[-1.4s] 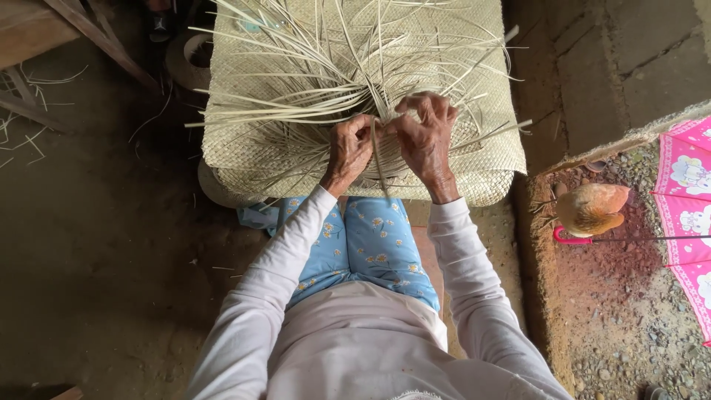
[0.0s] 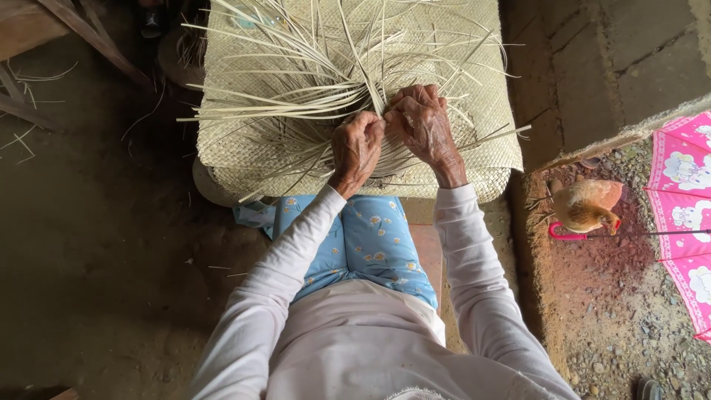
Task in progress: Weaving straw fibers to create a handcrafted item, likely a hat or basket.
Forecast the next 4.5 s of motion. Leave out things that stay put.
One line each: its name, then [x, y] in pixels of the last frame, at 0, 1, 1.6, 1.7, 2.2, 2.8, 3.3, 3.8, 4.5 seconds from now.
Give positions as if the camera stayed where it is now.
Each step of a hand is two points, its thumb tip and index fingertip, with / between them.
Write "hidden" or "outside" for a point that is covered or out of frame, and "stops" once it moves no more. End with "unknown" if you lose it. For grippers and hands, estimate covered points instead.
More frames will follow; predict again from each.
left hand: [381, 122]/[378, 124] [383, 128]/[379, 122] [380, 115]/[377, 113] [380, 114]/[379, 112] [379, 113]/[382, 115] [377, 114]/[383, 111] [385, 118]/[381, 116] [378, 111]/[378, 117] [389, 104]/[381, 101]
right hand: [384, 116]/[395, 118] [380, 118]/[391, 115] [387, 108]/[399, 110] [387, 109]/[398, 110] [387, 116]/[387, 120] [381, 118]/[372, 103] [386, 100]/[402, 106] [399, 103]/[405, 105] [394, 99]/[404, 104]

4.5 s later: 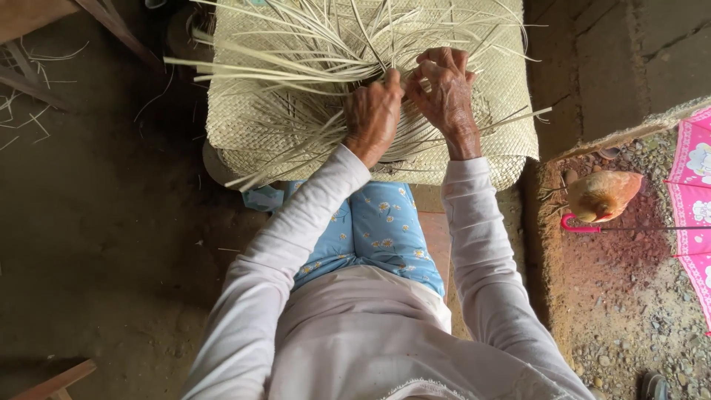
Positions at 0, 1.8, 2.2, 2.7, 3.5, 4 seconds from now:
partly woven straw hat with loose strands: [375, 76] [419, 40] [388, 95] [390, 92] [379, 75] [377, 88]
left hand: [403, 86]/[395, 83] [429, 76]/outside [400, 139]/[386, 80] [411, 133]/[387, 89] [399, 136]/[383, 105] [402, 132]/[372, 98]
right hand: [409, 81]/[419, 87] [452, 83]/[487, 53] [420, 155]/[429, 135] [444, 199]/[452, 179] [375, 107]/[409, 101] [316, 71]/[334, 75]

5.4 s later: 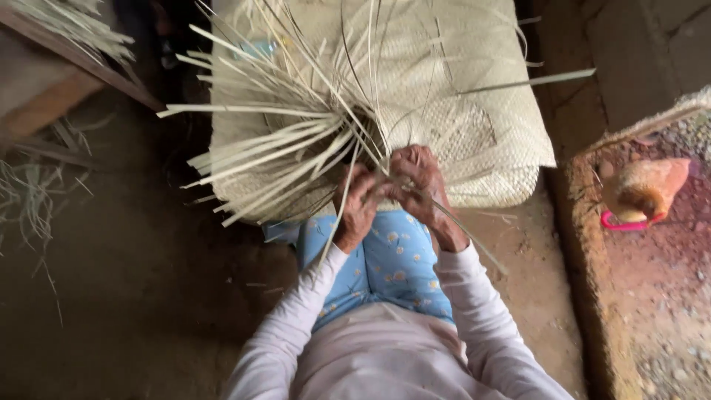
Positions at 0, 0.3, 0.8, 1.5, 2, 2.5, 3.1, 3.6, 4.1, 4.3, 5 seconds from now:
left hand: [387, 183]/[380, 179] [378, 178]/[382, 180] [371, 178]/[366, 173] [388, 175]/[378, 178] [388, 172]/[374, 170] [393, 171]/[375, 181] [390, 168]/[374, 188] [393, 172]/[376, 174] [388, 172]/[374, 178] [389, 169]/[376, 176] [377, 173]/[380, 168]
right hand: [377, 187]/[385, 178] [377, 185]/[387, 180] [384, 185]/[389, 185] [393, 198]/[385, 185] [394, 191]/[389, 191] [392, 181]/[390, 176] [392, 173]/[378, 168] [389, 180]/[388, 179] [432, 232]/[430, 220] [407, 179]/[405, 171] [383, 168]/[372, 157]

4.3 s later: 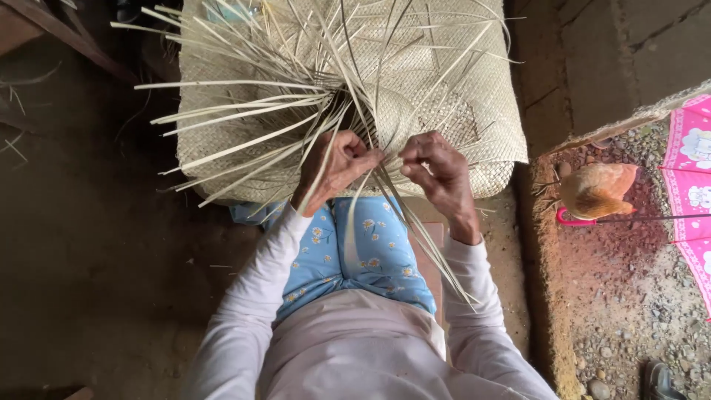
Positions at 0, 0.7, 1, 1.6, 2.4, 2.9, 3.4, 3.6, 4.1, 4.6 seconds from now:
left hand: [380, 156]/[366, 162] [367, 159]/[371, 154] [373, 160]/[372, 153] [379, 156]/[376, 144] [380, 157]/[370, 150] [383, 155]/[365, 158] [384, 157]/[367, 155] [383, 157]/[363, 154] [381, 154]/[358, 165] [389, 158]/[353, 170]
right hand: [400, 168]/[399, 159] [377, 155]/[367, 142] [378, 160]/[374, 156] [377, 146]/[383, 138] [390, 160]/[382, 165] [388, 159]/[385, 155] [383, 163]/[383, 152] [381, 161]/[381, 149] [375, 154]/[369, 152] [376, 161]/[371, 152]

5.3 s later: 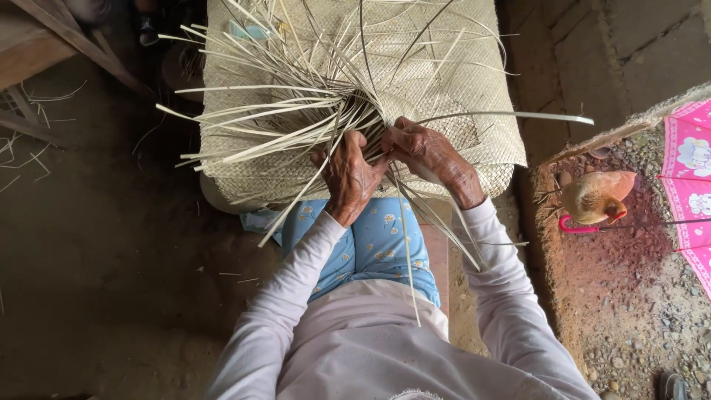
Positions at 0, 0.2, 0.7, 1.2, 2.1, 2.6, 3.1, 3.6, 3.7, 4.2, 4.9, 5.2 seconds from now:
left hand: [401, 153]/[363, 146] [402, 159]/[365, 142] [381, 150]/[365, 151] [379, 141]/[375, 138] [378, 150]/[380, 144] [387, 152]/[380, 147] [385, 153]/[378, 148] [388, 150]/[371, 142] [390, 151]/[371, 144] [392, 151]/[374, 150] stops
right hand: [389, 155]/[383, 148] [390, 163]/[388, 156] [428, 195]/[423, 187] [400, 157]/[395, 147] [388, 152]/[387, 154] [395, 139]/[394, 142] [387, 140]/[387, 141] [394, 154]/[393, 157] [396, 156]/[394, 158] [388, 160]/[392, 155] [393, 143]/[390, 135] [389, 141]/[379, 140]

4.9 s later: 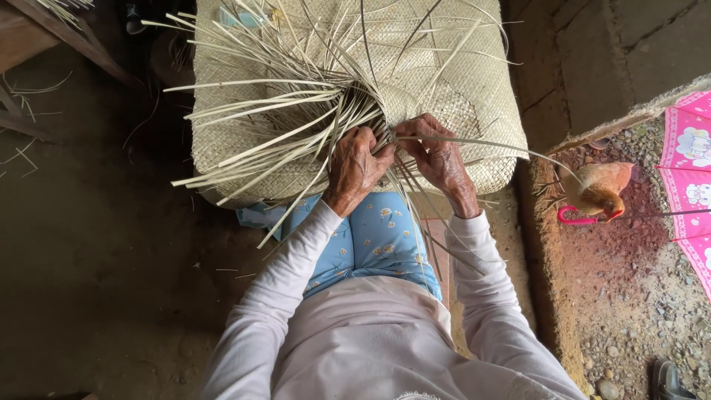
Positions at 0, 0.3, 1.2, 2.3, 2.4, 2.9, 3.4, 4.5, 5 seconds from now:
left hand: [397, 147]/[371, 150] [396, 145]/[373, 148] [402, 144]/[369, 142] [396, 147]/[375, 146] [398, 147]/[375, 146] [394, 117]/[370, 146] [380, 142]/[379, 136] [390, 145]/[381, 138] [390, 144]/[376, 138]
right hand: [396, 138]/[393, 129] [392, 136]/[381, 135] [384, 136]/[377, 140] [394, 148]/[397, 144] [395, 151]/[406, 145] [433, 152]/[432, 149] [393, 143]/[390, 135] [395, 148]/[389, 147] [392, 135]/[393, 137]

